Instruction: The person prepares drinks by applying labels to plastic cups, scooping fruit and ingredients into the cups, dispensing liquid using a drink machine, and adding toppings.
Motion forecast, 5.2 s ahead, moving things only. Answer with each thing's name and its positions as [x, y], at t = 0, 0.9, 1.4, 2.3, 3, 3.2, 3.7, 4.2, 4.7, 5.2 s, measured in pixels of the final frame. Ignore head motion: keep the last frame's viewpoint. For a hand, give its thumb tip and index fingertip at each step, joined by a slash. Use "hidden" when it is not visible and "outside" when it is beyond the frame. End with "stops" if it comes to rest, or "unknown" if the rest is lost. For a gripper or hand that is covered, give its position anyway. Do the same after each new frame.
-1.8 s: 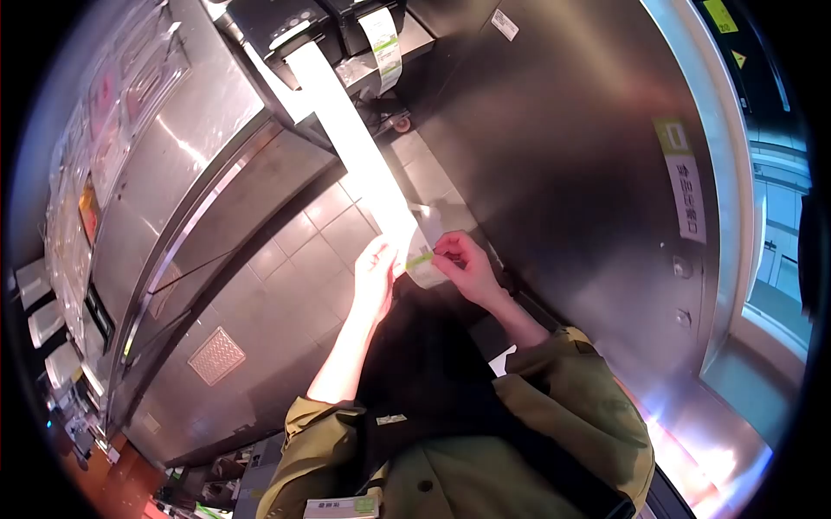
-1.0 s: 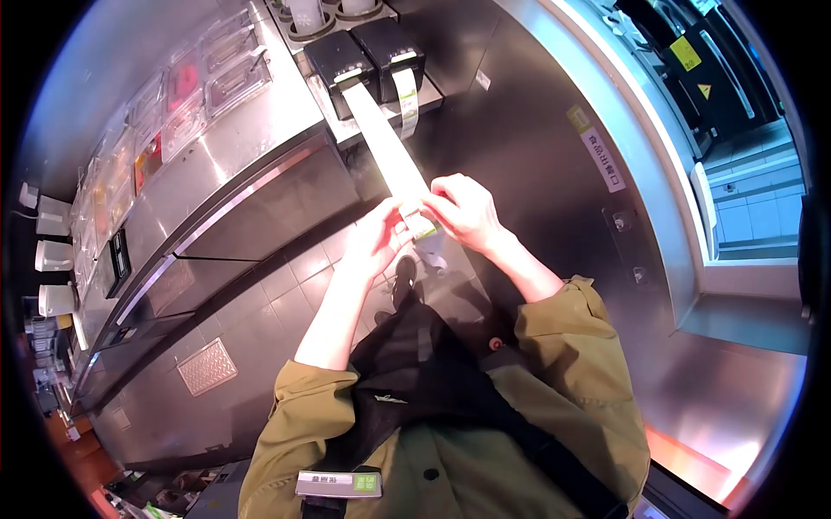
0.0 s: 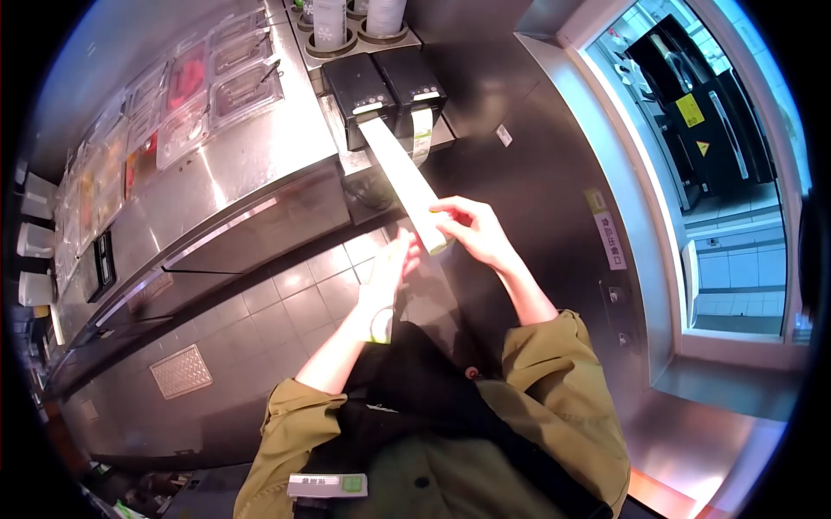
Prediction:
long white label backing strip: [403, 179] [374, 137] stops
white and green order label: [379, 324] outside outside outside [174, 69] [175, 112] [236, 16] outside [381, 4] outside
white and green order label: [430, 234] outside outside outside [254, 26] hidden hidden hidden hidden hidden
short clear plastic cup: hidden hidden outside outside [258, 22] [282, 92] [286, 105] [289, 116] stops
left hand: [405, 233]/[417, 235] [366, 163]/[367, 174] outside outside [243, 24]/[247, 15] [213, 44]/[210, 40] outside outside outside outside
right hand: [437, 223]/[432, 210] [529, 5]/[529, 5] outside outside [261, 7]/[265, 3] [269, 103]/[290, 78] [257, 33]/[260, 31] [398, 10]/[402, 6] [405, 34]/[412, 35] outside

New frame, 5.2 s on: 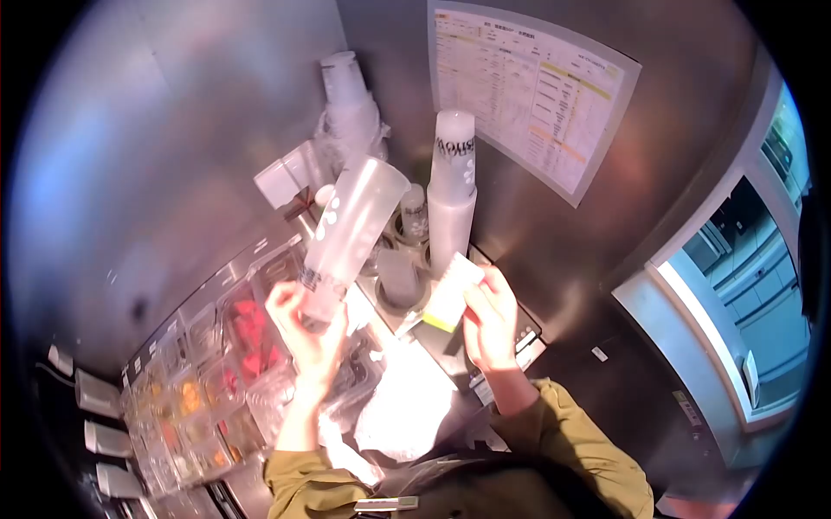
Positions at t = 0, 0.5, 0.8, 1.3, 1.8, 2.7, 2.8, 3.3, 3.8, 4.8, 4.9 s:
long white label backing strip: [486, 390] [486, 390] [486, 390] [501, 415] [500, 405] [490, 395] stops
white and green order label: [452, 293] [387, 476] [325, 494] [314, 496] [302, 498] stops
white and green order label: hidden hidden hidden [520, 446] [508, 416] [550, 347] [545, 340] [536, 361] [535, 356] [399, 497] [360, 485]
tall frosted cup with snowflake logo: [348, 236] [372, 446] [310, 490] [278, 492] stops
tall frosted cup with snowflake logo: [413, 211] hidden hidden hidden hidden [414, 212] [414, 215] [414, 219] [374, 150] [385, 472] [354, 472]
left hand: [339, 308]/[302, 291] [391, 501]/[356, 470] [319, 498]/[298, 487] [294, 487]/[262, 497] [355, 447]/[328, 442] [423, 186]/[409, 177] [424, 189]/[411, 181] [426, 205]/[414, 186] [370, 127]/[340, 123] [395, 496]/[377, 474] [366, 485]/[341, 472]
right hand: [467, 287]/[470, 269] [399, 476]/[393, 426] [479, 429]/[481, 415] [522, 435]/[517, 425] [516, 412]/[512, 401] [569, 344]/[571, 341] [563, 343]/[565, 337] [552, 354]/[554, 351] [548, 348]/[548, 343] [420, 494]/[415, 462] [464, 440]/[462, 427]

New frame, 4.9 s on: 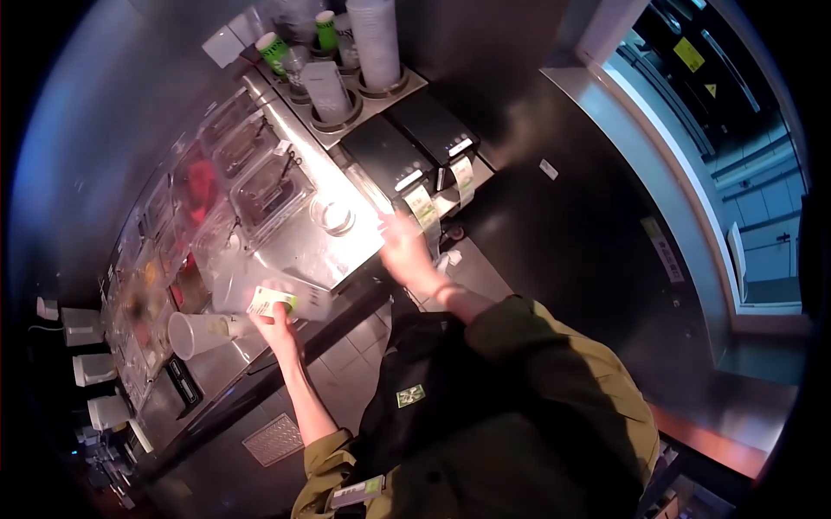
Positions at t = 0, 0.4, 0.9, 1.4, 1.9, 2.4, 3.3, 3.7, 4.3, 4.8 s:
long white label backing strip: [425, 217] [442, 232] [444, 228] [445, 203] [424, 214] stops
white and green order label: [219, 328] [219, 328] [219, 328] hidden hidden hidden hidden hidden hidden [201, 346]
white and green order label: [273, 302] [273, 282] hidden hidden hidden hidden hidden hidden hidden hidden
white and green order label: hidden [461, 261] [464, 259] [446, 167] [408, 38] [293, 0] [267, 478] hidden hidden hidden
tall frosted cup with snowflake logo: [208, 332] [208, 332] [208, 332] [208, 332] [208, 332] [208, 332] [208, 332] [208, 332] [194, 323] [190, 348]
tall frosted cup with snowflake logo: [270, 291] [256, 281] [297, 253] [297, 253] [297, 253] [297, 253] [297, 253] [297, 253] [297, 253] [281, 234]
tall clear plastic cup: hidden hidden hidden [293, 64] [289, 48] outside [248, 448] [163, 437] [144, 420] [144, 420]
tall clear plastic cup: hidden hidden hidden hidden hidden hidden [262, 406] [240, 331] [246, 316] [246, 316]
left hand: [276, 299]/[255, 289] [286, 298]/[245, 312] [206, 236]/[175, 226] [297, 46]/[278, 40] [287, 16]/[266, 28] [225, 9]/[224, 23] [285, 496]/[230, 436] [166, 427]/[162, 442] [214, 342]/[180, 334] [197, 363]/[188, 354]
right hand: [377, 234]/[375, 220] [468, 262]/[467, 246] [465, 237]/[456, 222] [475, 174]/[469, 165] [415, 32]/[416, 30] outside [225, 399]/[225, 399] [247, 365]/[240, 362] [279, 344]/[280, 325] [270, 282]/[278, 240]

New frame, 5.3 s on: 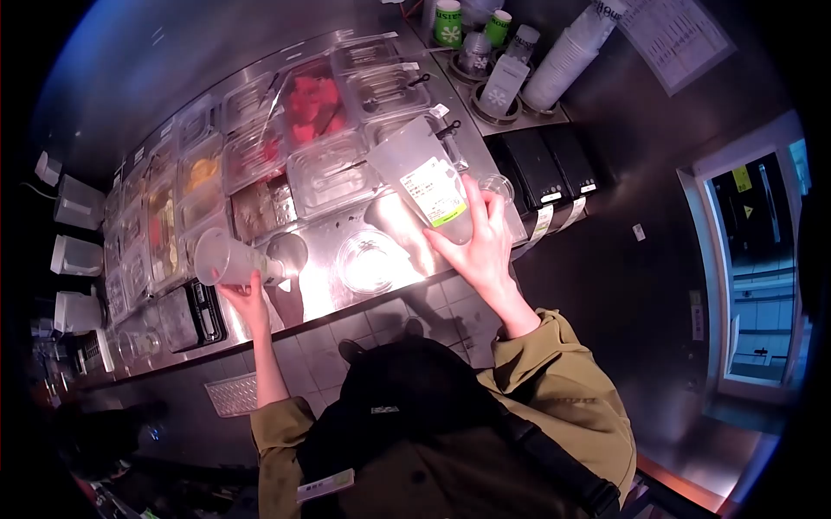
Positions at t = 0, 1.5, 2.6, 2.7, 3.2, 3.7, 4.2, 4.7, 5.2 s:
white and green order label: [434, 192] [392, 225] hidden hidden hidden hidden hidden hidden hidden
white and green order label: hidden hidden [561, 207] [594, 184] [592, 148] [601, 182] [616, 156] [674, 134] [338, 459]
tall frosted cup with snowflake logo: [425, 179] [424, 211] stops
tall frosted cup with snowflake logo: [521, 47] [521, 47] [521, 47] [521, 47] [521, 47] [520, 48] outside [558, 93] [325, 429]
left hand: [254, 273]/[215, 269] [407, 359]/[390, 350] outside outside [537, 10]/[527, 1] [537, 34]/[527, 20] outside [597, 226]/[658, 221] [319, 467]/[300, 438]
right hand: [433, 232]/[469, 177] [558, 213]/[560, 207] [575, 210]/[578, 208] [610, 179]/[612, 178] [604, 147]/[607, 141] [612, 183]/[616, 177] [626, 158]/[628, 145] [684, 138]/[676, 91] [350, 440]/[314, 404]

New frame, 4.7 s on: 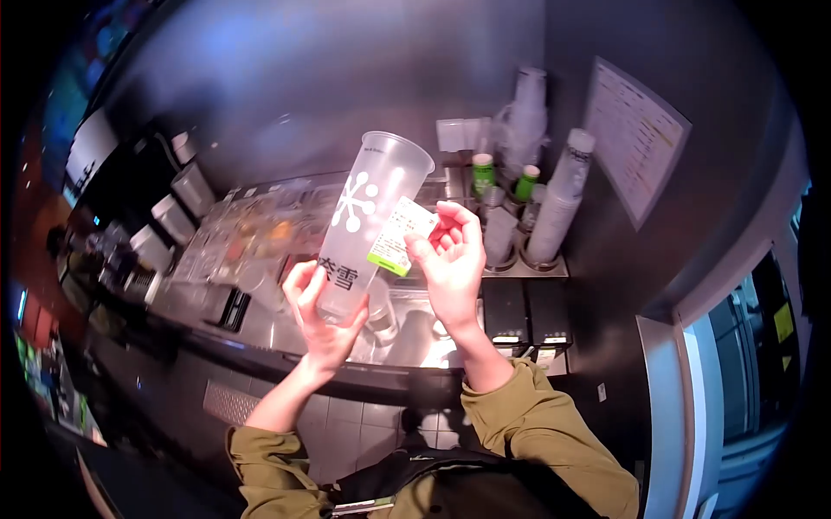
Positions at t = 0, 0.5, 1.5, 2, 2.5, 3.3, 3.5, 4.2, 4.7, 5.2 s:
white and green order label: [401, 236] [230, 405] hidden hidden hidden hidden hidden hidden hidden hidden
tall frosted cup with snowflake logo: [266, 290] [266, 290] [209, 325] [202, 297] [204, 294] [206, 246] [212, 239] [231, 211] [209, 218] [194, 230]
tall frosted cup with snowflake logo: [365, 223] [249, 394] [174, 335] [185, 306] [183, 302] [185, 263] [194, 255] [213, 221] [204, 232] [197, 248]
clear plastic container lid: hidden hidden [185, 209] [241, 208] [268, 190] stops
long-handled metal scoop: hidden hidden hidden hidden [240, 214] [239, 211] [243, 213] [192, 182] [223, 194] [231, 209]
left hand: [367, 301]/[321, 270] [217, 398]/[224, 385] [161, 303]/[180, 300] [183, 280]/[196, 283] [186, 277]/[197, 280] [177, 249]/[184, 244] [179, 245]/[186, 239] [192, 223]/[198, 207] [193, 230]/[195, 217] [181, 252]/[184, 245]
right hand: [409, 237]/[437, 205] [242, 393]/[240, 361] [184, 244]/[187, 246] [246, 208]/[247, 204] [244, 211]/[249, 208] [240, 212]/[243, 214] [246, 214]/[247, 217] [196, 178]/[193, 176] [224, 194]/[228, 192] [231, 215]/[233, 213]

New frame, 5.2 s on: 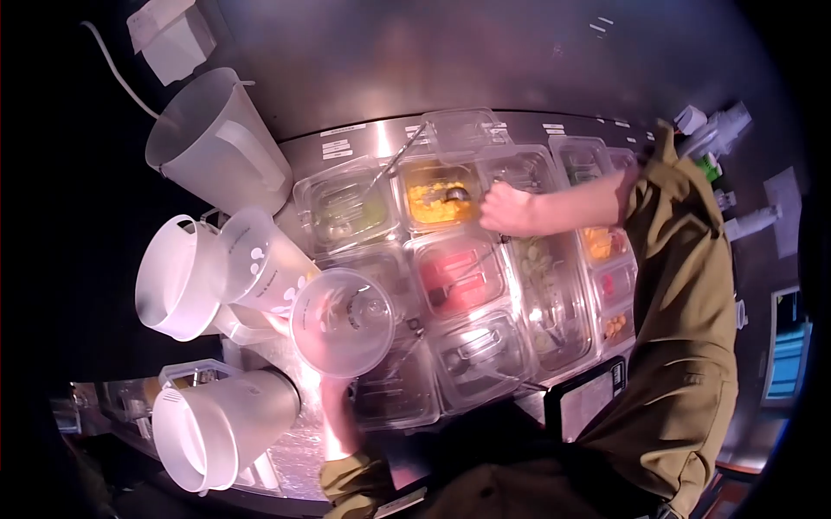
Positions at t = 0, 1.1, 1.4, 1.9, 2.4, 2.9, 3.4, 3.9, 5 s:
tall frosted cup with snowflake logo: [266, 266] [304, 242] [328, 208] [357, 147] [326, 187] [326, 319] [356, 278] [412, 214] [270, 254]
tall frosted cup with snowflake logo: [344, 322] [394, 273] [401, 227] [435, 161] [402, 210] [424, 385] [432, 351] [481, 282] [337, 308]
long-handled metal scoop: [475, 200] [469, 205] [501, 184] [545, 161] [536, 134] [445, 200] [485, 192] [557, 202] [466, 201]
left hand: [382, 387]/[342, 353] [416, 301]/[356, 266] [425, 267]/[371, 230] [465, 199]/[399, 172] [444, 246]/[378, 208] [446, 387]/[408, 346] [441, 362]/[419, 327] [469, 316]/[454, 259] [379, 346]/[351, 313]
right hand: [500, 220]/[497, 213] [502, 221]/[494, 212] [546, 203]/[537, 192] [621, 200]/[612, 171] [606, 183]/[589, 173] [455, 214]/[457, 218] [531, 200]/[524, 198] [669, 227]/[665, 217] [475, 163]/[469, 153]

